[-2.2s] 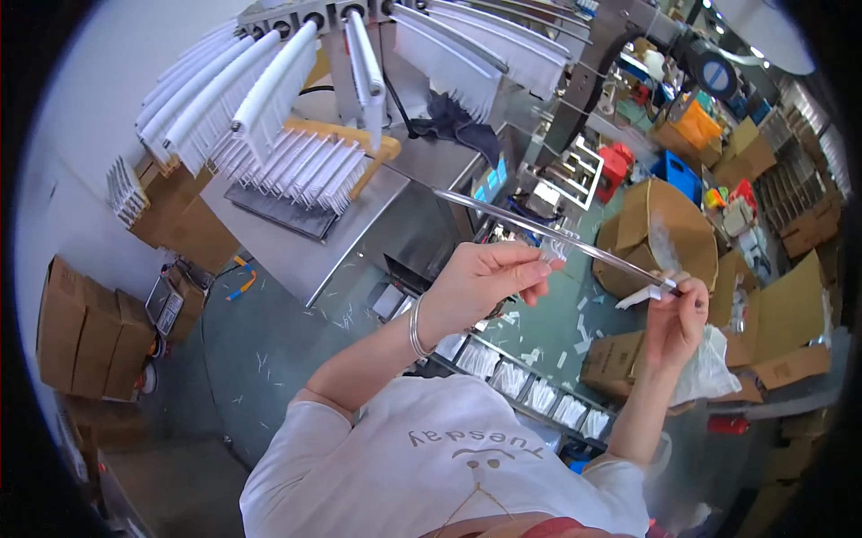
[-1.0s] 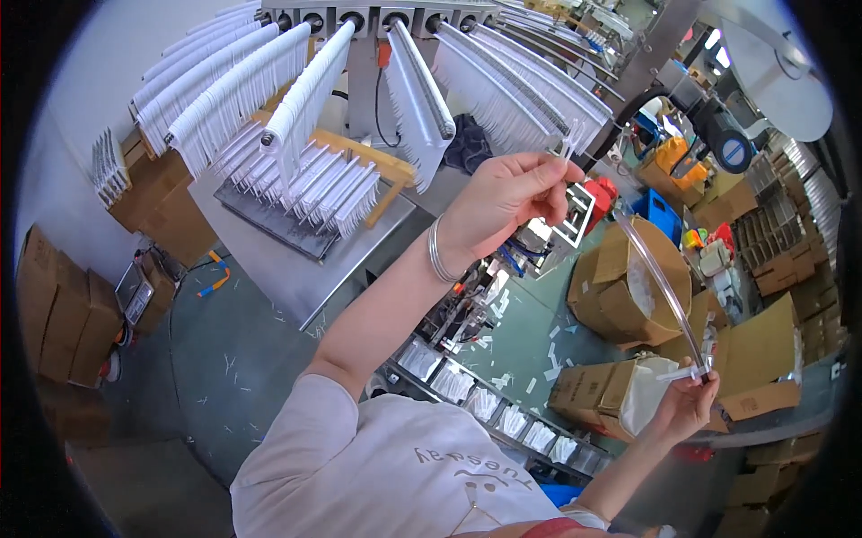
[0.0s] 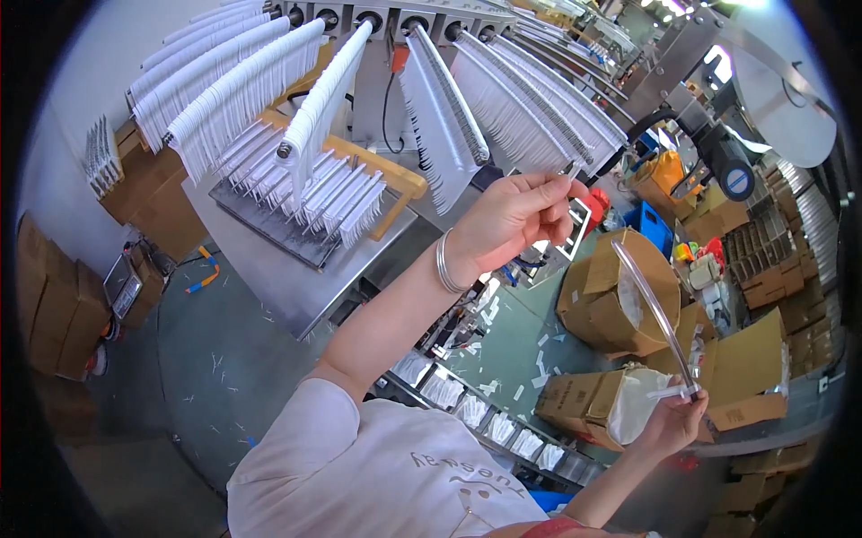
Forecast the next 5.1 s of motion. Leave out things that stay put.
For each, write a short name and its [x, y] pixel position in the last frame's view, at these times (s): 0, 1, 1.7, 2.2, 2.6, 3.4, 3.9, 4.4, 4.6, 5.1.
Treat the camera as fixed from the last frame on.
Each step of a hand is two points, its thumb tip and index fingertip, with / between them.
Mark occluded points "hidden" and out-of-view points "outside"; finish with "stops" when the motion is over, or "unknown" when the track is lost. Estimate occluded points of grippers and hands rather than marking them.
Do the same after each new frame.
long metal rod: [664, 320] [654, 328] [366, 397] [161, 344] [150, 257] [173, 185] [170, 185] [169, 211] [166, 216] [173, 224]
long row of folded white labels: hidden hidden hidden hidden hidden [245, 151] [242, 151] [170, 256] [163, 268] [159, 223]
left hand: [560, 177]/[581, 196] [576, 312]/[573, 312] [420, 390]/[427, 372] [187, 261]/[196, 257] [166, 214]/[149, 195] [237, 147]/[258, 123] [221, 165]/[245, 147] [244, 137]/[262, 133] [251, 130]/[269, 127] [184, 191]/[193, 192]
right hand: [704, 403]/[702, 394] [708, 401]/[703, 395] [447, 371]/[438, 361] [198, 402]/[171, 360] [153, 315]/[147, 297] [112, 237]/[132, 251] [108, 224]/[122, 230] [91, 258]/[107, 261] [92, 259]/[107, 263] [106, 268]/[117, 269]

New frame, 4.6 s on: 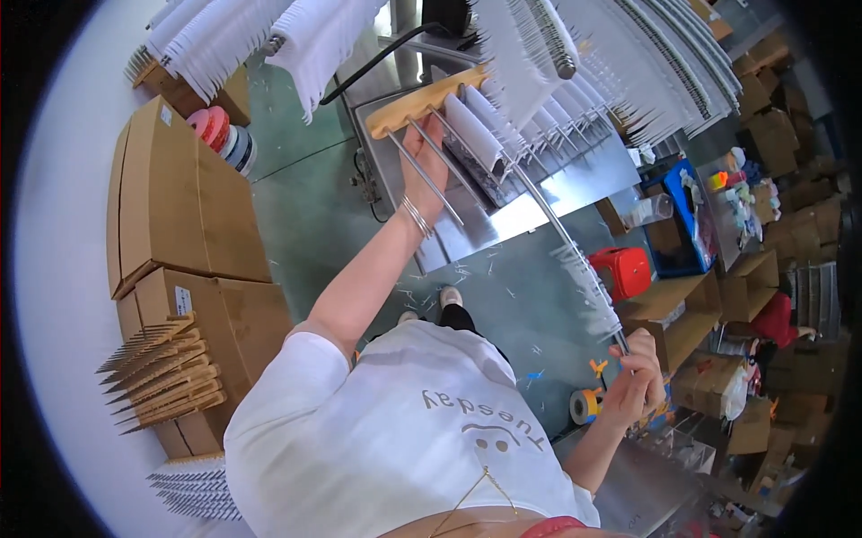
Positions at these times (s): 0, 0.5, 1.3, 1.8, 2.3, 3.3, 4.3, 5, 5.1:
long metal rod: [574, 250] [584, 241] [561, 199] [610, 277] [649, 351] [685, 328] [730, 137] [702, 73] [696, 58]
long row of folded white labels: [587, 291] [585, 260] [557, 212] [607, 284] [652, 353] [688, 327] [734, 137] [710, 75] [706, 62]
left hand: [440, 119]/[437, 103] [534, 223]/[540, 208] [480, 138]/[472, 115] [523, 182]/[528, 174] [665, 269]/[664, 280] [708, 294]/[701, 291] [708, 140]/[706, 137] [675, 68]/[673, 58] [672, 53]/[670, 43]
right hand: [646, 372]/[622, 361] [649, 343]/[629, 337] [622, 274]/[608, 280] [662, 358]/[635, 363] [609, 434]/[622, 433] [725, 297]/[720, 293] [753, 136]/[746, 130] [730, 73]/[725, 76] [726, 64]/[721, 65]

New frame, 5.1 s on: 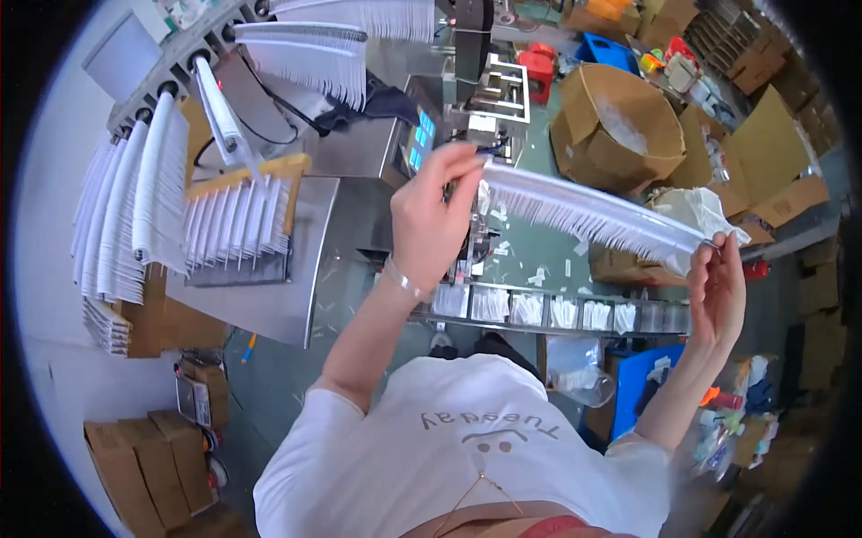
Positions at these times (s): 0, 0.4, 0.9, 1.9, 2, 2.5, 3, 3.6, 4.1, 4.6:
long metal rod: [599, 199] [617, 72] outside outside outside outside outside outside [555, 9] [415, 263]
long row of folded white labels: [593, 214] [617, 83] outside outside outside outside outside outside outside hidden
left hand: [476, 177]/[467, 153] [507, 61]/[490, 27] outside [472, 142]/[453, 104] [462, 151]/[442, 113] [447, 171]/[423, 138] [496, 46]/[481, 43] outside [578, 66]/[555, 52] [527, 263]/[511, 216]
right hand: [734, 239]/[715, 237] [727, 135]/[714, 128] [658, 17]/[642, 12] outside outside outside [599, 7]/[582, 6] [631, 27]/[624, 33] [655, 49]/[639, 42] [534, 245]/[520, 234]

